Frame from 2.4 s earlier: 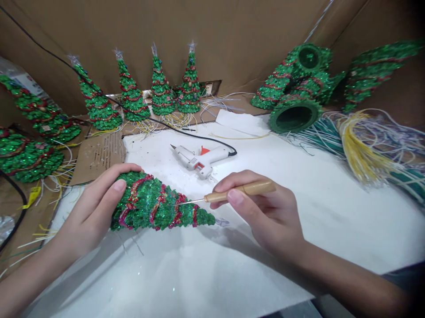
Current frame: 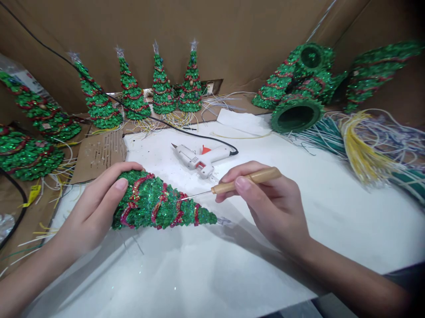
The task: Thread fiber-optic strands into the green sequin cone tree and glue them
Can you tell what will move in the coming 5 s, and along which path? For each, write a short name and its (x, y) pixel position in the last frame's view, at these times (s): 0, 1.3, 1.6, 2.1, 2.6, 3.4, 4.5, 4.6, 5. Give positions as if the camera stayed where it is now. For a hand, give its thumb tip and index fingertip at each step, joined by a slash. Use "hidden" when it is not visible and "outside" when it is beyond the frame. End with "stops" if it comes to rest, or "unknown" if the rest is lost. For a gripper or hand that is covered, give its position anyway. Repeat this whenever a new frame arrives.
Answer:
wooden-handled awl: (232, 185) (226, 180) (227, 182) (227, 181) (219, 172) (208, 165) (205, 165) (205, 165) (200, 164)
right hand: (237, 180)/(231, 188) (231, 167)/(223, 177) (232, 171)/(224, 179) (232, 171)/(223, 179) (216, 159)/(214, 173) (207, 151)/(208, 162) (203, 150)/(204, 164) (205, 149)/(204, 164) (209, 146)/(201, 159)

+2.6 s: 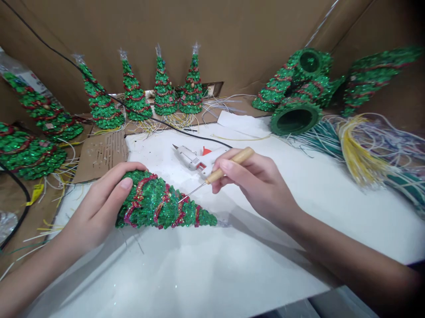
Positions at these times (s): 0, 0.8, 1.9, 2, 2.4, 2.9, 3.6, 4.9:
wooden-handled awl: (220, 172) (211, 166) (207, 166) (207, 166) (201, 164) (193, 171) (199, 162) (192, 177)
left hand: (133, 179)/(146, 171) (132, 178)/(146, 172) (132, 181)/(146, 172) (132, 181)/(147, 172) (131, 186)/(143, 170) (134, 196)/(140, 196) (127, 190)/(130, 194) (120, 172)/(123, 185)
right hand: (218, 160)/(215, 173) (209, 152)/(210, 163) (205, 151)/(206, 165) (206, 150)/(206, 164) (212, 148)/(203, 160) (204, 162)/(192, 166) (211, 150)/(200, 154) (183, 206)/(178, 183)

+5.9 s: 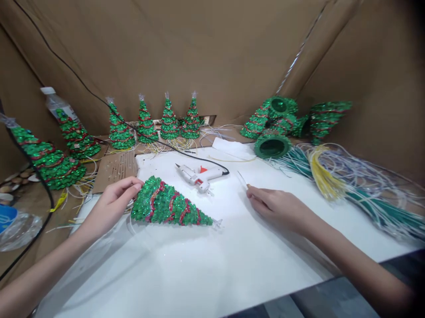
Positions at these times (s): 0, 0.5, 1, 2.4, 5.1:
yellow fiber-optic strand: (234, 161) (234, 161) (231, 158) (238, 154) (185, 184)
left hand: (144, 183)/(143, 192) (142, 184)/(142, 196) (143, 187)/(143, 196) (143, 184)/(143, 197) (144, 207)/(143, 182)
right hand: (253, 197)/(247, 197) (257, 174)/(248, 172) (254, 162)/(256, 158) (263, 161)/(253, 160) (194, 184)/(190, 189)

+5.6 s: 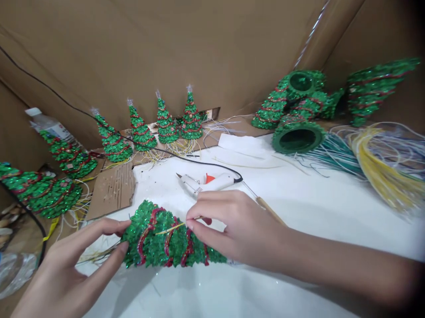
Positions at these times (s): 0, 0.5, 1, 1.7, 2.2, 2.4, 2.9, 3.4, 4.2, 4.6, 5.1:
green sequin cone tree with red garland: (165, 238) (160, 242) (156, 245) (143, 252) (140, 262) (140, 261) (152, 250) (149, 251) (153, 251) (148, 249) (150, 246)
yellow fiber-optic strand: (174, 228) (170, 235) (159, 246) (147, 248) (153, 246) (148, 239) (168, 232) (157, 232) (165, 229) (161, 228) (162, 226)
left hand: (127, 247)/(124, 226) (123, 253)/(118, 235) (120, 254)/(115, 239) (120, 252)/(122, 240) (119, 243)/(122, 242) (113, 228)/(119, 242) (118, 219)/(131, 225) (126, 226)/(140, 229) (122, 245)/(134, 216) (122, 238)/(133, 216) (115, 246)/(137, 216)
right hand: (194, 219)/(191, 230) (189, 228)/(190, 241) (169, 242)/(180, 252) (164, 241)/(169, 253) (166, 252)/(153, 244) (166, 242)/(149, 241) (183, 232)/(182, 234) (169, 230)/(170, 232) (183, 226)/(182, 232) (176, 226)/(175, 233) (179, 224)/(177, 233)

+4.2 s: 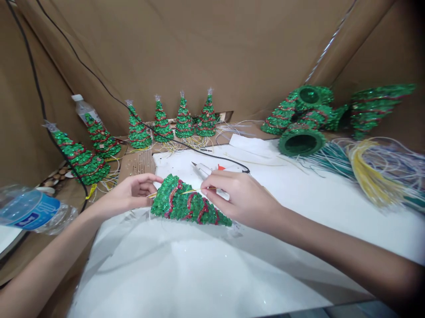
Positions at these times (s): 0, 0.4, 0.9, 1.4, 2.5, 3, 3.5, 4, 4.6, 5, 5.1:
left hand: (158, 200)/(164, 184) (157, 196)/(164, 183) (150, 202)/(165, 185) (147, 206)/(168, 196) (148, 194)/(159, 184) (145, 200)/(155, 185) (141, 192)/(154, 185) (133, 195)/(154, 190) (131, 196)/(152, 199) (137, 193)/(153, 197) (137, 192)/(153, 196)

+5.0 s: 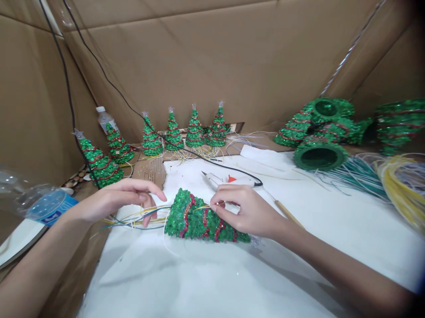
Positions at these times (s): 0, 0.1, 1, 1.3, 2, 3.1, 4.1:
left hand: (151, 198)/(165, 203) (151, 197)/(165, 202) (139, 208)/(151, 201) (135, 207)/(145, 202) (147, 215)/(157, 211) (174, 211)/(174, 209) (169, 218)/(166, 224)
right hand: (216, 206)/(214, 213) (216, 205)/(214, 213) (217, 205)/(214, 212) (216, 205)/(214, 213) (216, 205)/(216, 213) (212, 208)/(207, 215) (212, 210)/(207, 217)

